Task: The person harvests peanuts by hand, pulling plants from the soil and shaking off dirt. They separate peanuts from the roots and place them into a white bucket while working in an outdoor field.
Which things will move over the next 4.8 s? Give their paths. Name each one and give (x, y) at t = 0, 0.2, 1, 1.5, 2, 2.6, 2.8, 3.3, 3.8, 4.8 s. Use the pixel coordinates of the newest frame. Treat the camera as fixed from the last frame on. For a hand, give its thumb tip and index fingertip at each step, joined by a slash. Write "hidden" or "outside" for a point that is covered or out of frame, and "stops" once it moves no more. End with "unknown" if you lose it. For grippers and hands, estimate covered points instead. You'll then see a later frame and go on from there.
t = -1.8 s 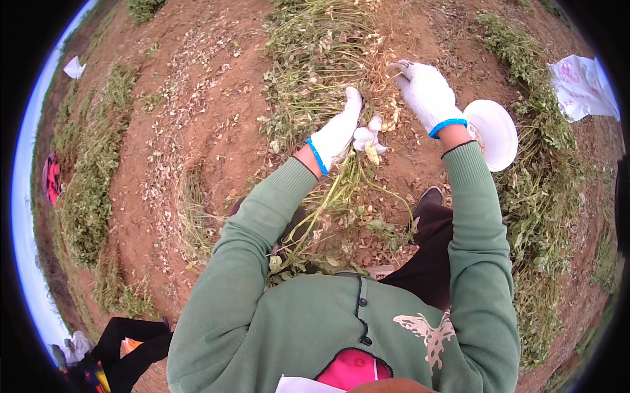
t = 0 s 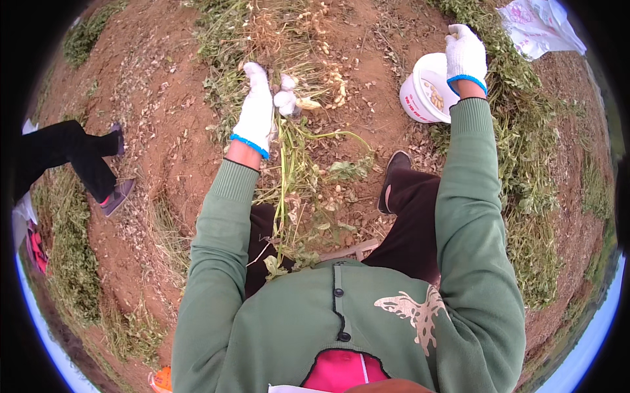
leafy peanut plant bunch with bushy brown roots: (285, 133) (294, 134) (292, 124) (290, 129) (297, 130) (284, 128) (283, 130) (281, 114) (255, 105) (296, 106)
left hand: (246, 64)/(290, 84) (256, 59)/(299, 82) (268, 58)/(302, 78) (296, 68)/(307, 89) (316, 78)/(314, 96) (282, 60)/(298, 83) (290, 63)/(302, 82) (310, 72)/(289, 69) (284, 66)/(258, 60) (274, 63)/(275, 63)
right hand: (445, 38)/(447, 31) (457, 68)/(467, 53) (314, 80)/(309, 70) (346, 70)/(347, 66) (368, 69)/(370, 65) (463, 64)/(475, 55) (380, 52)/(383, 36) (309, 93)/(310, 87) (443, 46)/(449, 40) (286, 101)/(312, 98)

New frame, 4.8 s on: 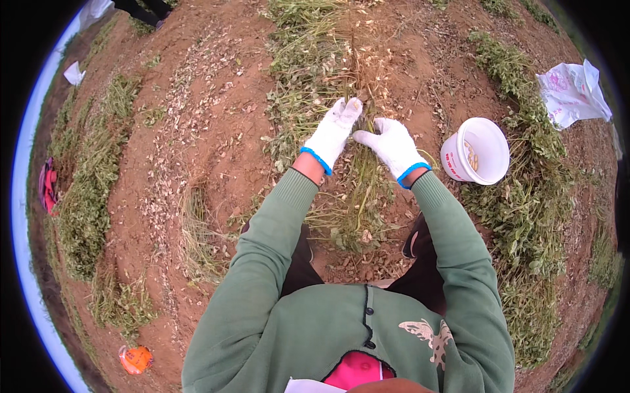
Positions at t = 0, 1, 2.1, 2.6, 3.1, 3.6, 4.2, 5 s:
leafy peanut plant bunch with bushy brown roots: (364, 142) (356, 143) (362, 154) (362, 164) (355, 153) (362, 157) (349, 145) (225, 189)
left hand: (357, 100)/(351, 98) (370, 112)/(365, 101) (385, 127)/(389, 135) (390, 132)/(391, 145) (374, 121)/(386, 123) (383, 121)/(394, 124) (367, 114)/(376, 114) (145, 92)/(155, 73)
right hand: (358, 135)/(379, 139) (383, 91)/(383, 80) (398, 89)/(389, 93) (417, 107)/(418, 102) (496, 127)/(506, 119) (395, 123)/(391, 109) (473, 117)/(477, 118) (428, 117)/(437, 98)

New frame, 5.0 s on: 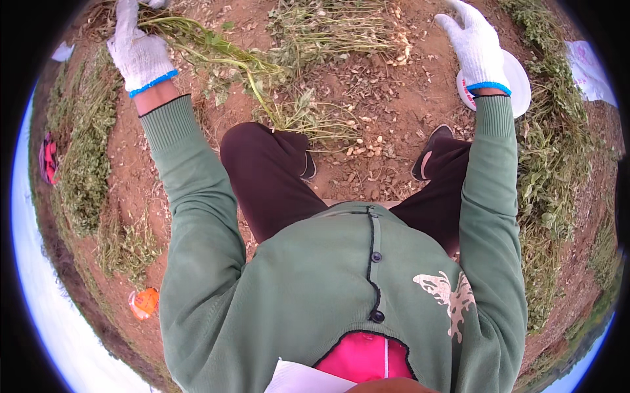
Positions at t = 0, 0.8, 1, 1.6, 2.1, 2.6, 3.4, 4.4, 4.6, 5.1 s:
leafy peanut plant bunch with bushy brown roots: (187, 37) (187, 147) stops
long-stemmed peanut plant with many pods: (315, 123) (315, 123) (315, 123) (325, 127) (326, 113) (345, 43) (402, 30) (383, 17) (388, 20) (374, 46)
left hand: (124, 2)/outside (160, 124)/(134, 130) (192, 99)/(181, 99) (343, 142)/(348, 109) (347, 121)/(339, 109) (364, 24)/(340, 20) (406, 23)/(391, 16) outside (370, 2)/(372, 7) (386, 16)/(389, 8)
right hand: (444, 18)/(454, 3) (418, 42)/(418, 23) (425, 36)/(425, 19) (451, 46)/(457, 38) (447, 29)/(454, 22) (434, 37)/(439, 32) outside outside outside (413, 24)/(414, 25)

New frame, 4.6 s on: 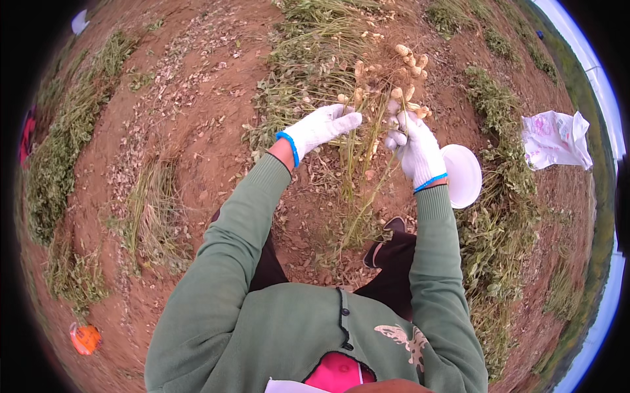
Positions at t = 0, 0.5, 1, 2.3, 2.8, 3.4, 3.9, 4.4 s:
long-stemmed peanut plant with many pods: (372, 138) (353, 158) (353, 166) (351, 164) (359, 156) (358, 145) (333, 156) (332, 148)
left hand: (360, 115)/(357, 113) (369, 129)/(373, 119) (371, 137)/(370, 121) (353, 114)/(357, 118) (352, 102)/(360, 110) (356, 109)/(323, 97) (340, 95)/(326, 88) (334, 88)/(339, 95)
right hand: (404, 113)/(393, 110) (389, 134)/(389, 133) (375, 127)/(371, 106) (473, 157)/(487, 151) (370, 138)/(360, 128) (363, 131)/(367, 107) (342, 129)/(335, 120) (438, 102)/(379, 95)

